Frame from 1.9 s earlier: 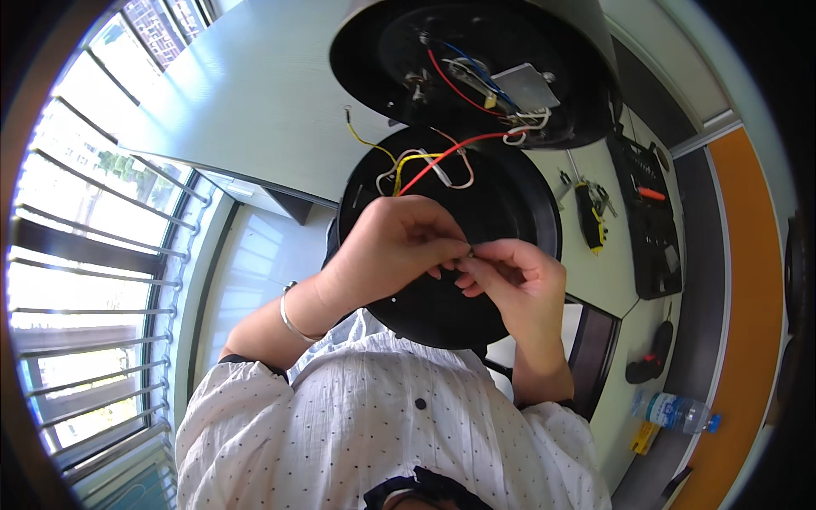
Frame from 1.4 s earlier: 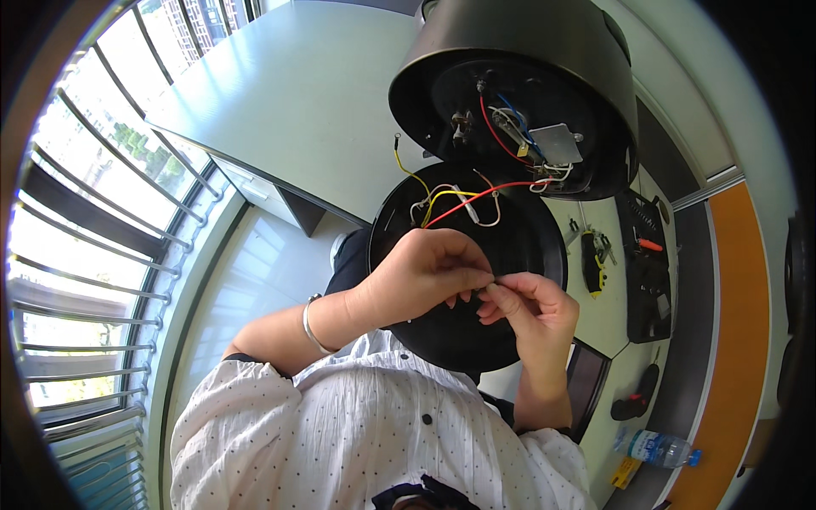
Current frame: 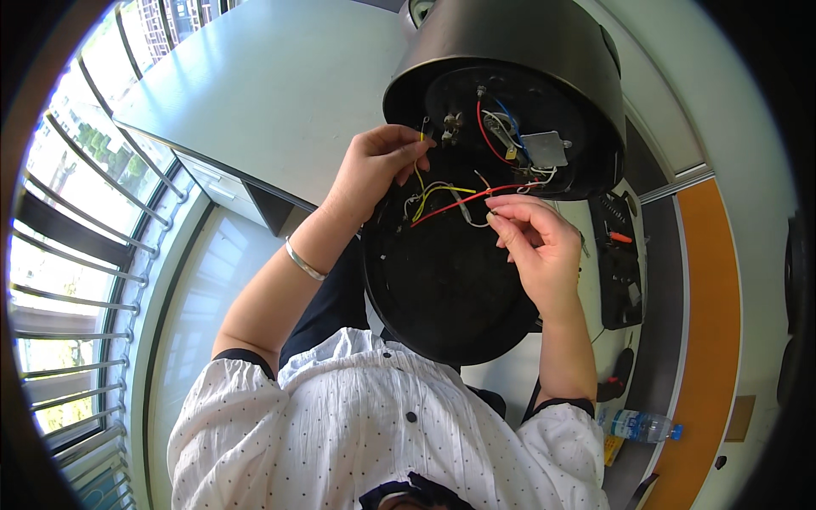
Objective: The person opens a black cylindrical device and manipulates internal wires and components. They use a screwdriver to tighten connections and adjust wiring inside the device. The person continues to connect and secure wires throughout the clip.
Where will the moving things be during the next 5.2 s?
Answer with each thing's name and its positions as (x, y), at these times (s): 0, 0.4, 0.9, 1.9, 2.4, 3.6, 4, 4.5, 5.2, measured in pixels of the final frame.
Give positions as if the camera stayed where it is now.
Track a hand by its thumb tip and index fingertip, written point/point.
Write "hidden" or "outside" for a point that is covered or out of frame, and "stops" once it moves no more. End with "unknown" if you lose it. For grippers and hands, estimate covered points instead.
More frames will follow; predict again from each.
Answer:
yellow wire with ring terminals: (421, 180) (423, 184) (434, 182) (438, 184) (410, 186) (439, 179) (439, 184) stops
beige wire with fuse sleeve: (465, 210) (465, 210) (465, 210) (465, 210) (471, 212) (452, 197) (452, 198) (449, 192) (454, 190)
small metal screw: (491, 213) (494, 207) (510, 210) hidden hidden hidden hidden hidden hidden
left hand: (424, 144)/(430, 146) (431, 144)/(439, 146) (443, 141)/(446, 143) (446, 142)/(445, 145) (400, 141)/(404, 139) (454, 147)/(454, 149) (458, 157)/(454, 156) (452, 148)/(448, 146) (450, 145)/(447, 146)
right hand: (497, 219)/(498, 212) (503, 212)/(502, 206) (516, 213)/(516, 207) (502, 217)/(497, 213) (465, 199)/(461, 199) (500, 194)/(488, 186) (494, 193)/(483, 185) (490, 189)/(482, 184) (489, 189)/(479, 182)

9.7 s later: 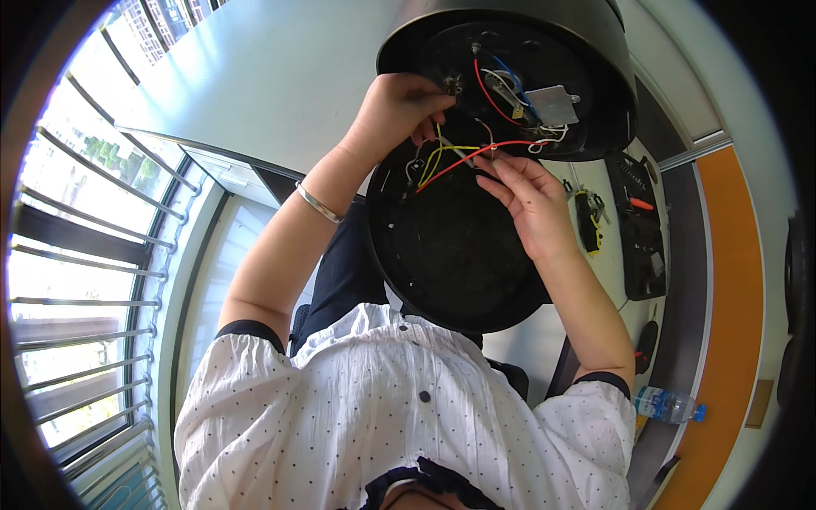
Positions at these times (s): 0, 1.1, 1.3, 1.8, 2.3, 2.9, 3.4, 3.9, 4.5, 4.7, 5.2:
yellow wire with ring terminals: (441, 143) (428, 154) (428, 154) (428, 154) (428, 154) (428, 154) (428, 154) (428, 154) (427, 153) (435, 149) (448, 143)
beige wire with fuse sleeve: (464, 156) (454, 142) (453, 149) (443, 127) (412, 113) (417, 112) (410, 114) stops
left hand: (450, 101)/(446, 105) (430, 143)/(441, 103) (432, 144)/(439, 126) (425, 131)/(426, 123) (411, 120)/(412, 117) (419, 118)/(413, 113) (412, 113)/(409, 113) (403, 110)/(406, 112) (401, 114)/(407, 116) (405, 115)/(408, 117) (405, 115)/(408, 107)
right hand: (503, 163)/(493, 157) (516, 159)/(498, 145) (514, 162)/(496, 151) (507, 166)/(493, 157) (483, 185)/(473, 187) (475, 234)/(485, 237) (482, 234)/(493, 234) (454, 189)/(447, 182) (432, 173)/(417, 151) (427, 163)/(421, 159) (450, 143)/(441, 151)

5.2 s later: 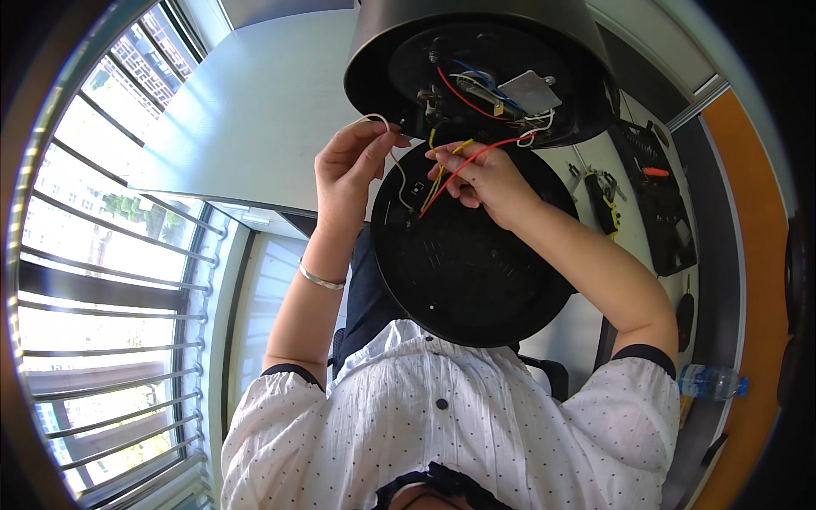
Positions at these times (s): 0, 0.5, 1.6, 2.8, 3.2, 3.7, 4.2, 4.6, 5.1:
yellow wire with ring terminals: (435, 156) (450, 148) (437, 185) (432, 195) (431, 195) (432, 191) (432, 191) (429, 192) (425, 195)
beige wire with fuse sleeve: (388, 133) (379, 140) (441, 141) (452, 146) (453, 143) (451, 142) (448, 144) (443, 145) (419, 159)
white sleeved wire: (474, 83) (474, 83) (474, 83) hidden hidden (470, 77) (479, 95) (516, 134) (465, 113)
left hand: (387, 138)/(389, 130) (372, 137)/(381, 122) (446, 156)/(438, 146) (440, 149)/(432, 159) (440, 149)/(432, 158) (439, 148)/(433, 154) (446, 149)/(437, 145) (442, 148)/(437, 139) (437, 147)/(422, 162)
right hand: (441, 154)/(435, 163) (438, 158)/(436, 162) (502, 187)/(495, 173) (462, 87)/(471, 85) (461, 86)/(471, 86) (487, 88)/(492, 89) (507, 110)/(512, 109) (515, 114)/(519, 108) (494, 106)/(506, 113)

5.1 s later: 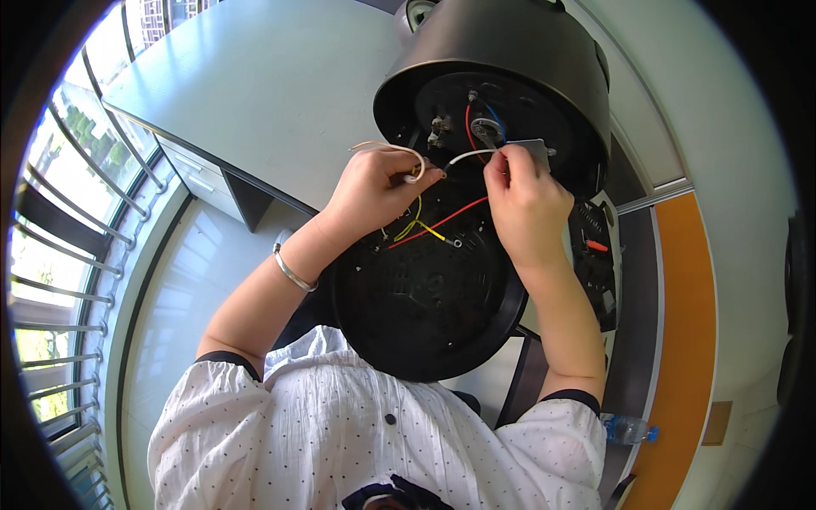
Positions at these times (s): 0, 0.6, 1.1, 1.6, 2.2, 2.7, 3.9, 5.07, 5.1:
yellow wire with ring terminals: (418, 214) (421, 202) (420, 190) (413, 194) (412, 191) (415, 197) (412, 194) (377, 217) (377, 218)
beige wire with fuse sleeve: (413, 178) (404, 158) (396, 181) (381, 137) (380, 140) (389, 150) (400, 161) (370, 161) (372, 163)
white sleeved wire: (472, 153) (461, 136) (465, 132) (470, 127) (470, 127) (470, 127) (472, 134) hidden hidden
left hand: (434, 173)/(413, 182) (428, 156)/(403, 165) (426, 136)/(421, 145) (419, 138)/(413, 143) (418, 140)/(416, 143) (423, 147)/(400, 158) (419, 152)/(408, 160) (393, 167)/(394, 162) (394, 168)/(395, 163)
right hand: (499, 156)/(509, 167) (489, 152)/(495, 148) (440, 357)/(433, 344) (415, 352)/(420, 351) (537, 277)/(537, 274) (525, 272)/(526, 269) (453, 173)/(451, 146) (444, 182)/(453, 180) (445, 182)/(454, 181)

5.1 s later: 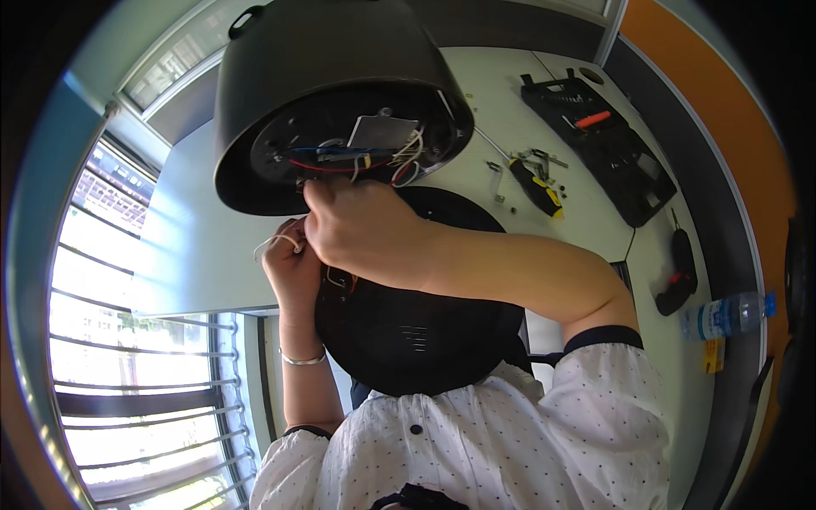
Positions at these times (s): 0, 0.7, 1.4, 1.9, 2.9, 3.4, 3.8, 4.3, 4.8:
yellow wire with ring terminals: (334, 279) (332, 254) (350, 239) (354, 235) (351, 242) (353, 241) (354, 234) stops
beige wire with fuse sleeve: (296, 246) (313, 237) (337, 219) (343, 218) (333, 229) (337, 227) (345, 220) (348, 218) (350, 216)
left hand: (315, 234)/(313, 229) (318, 247)/(309, 223) (312, 205)/(320, 200) (313, 195)/(320, 193) (309, 190)/(315, 192) (312, 194)/(318, 196) (318, 185)/(325, 189) stops
right hand: (333, 226)/(339, 219) (343, 189)/(350, 184) (332, 176)/(339, 181) (329, 176)/(335, 171) (337, 188)/(338, 185) (328, 179)/(340, 178) (327, 175)/(336, 172) stops

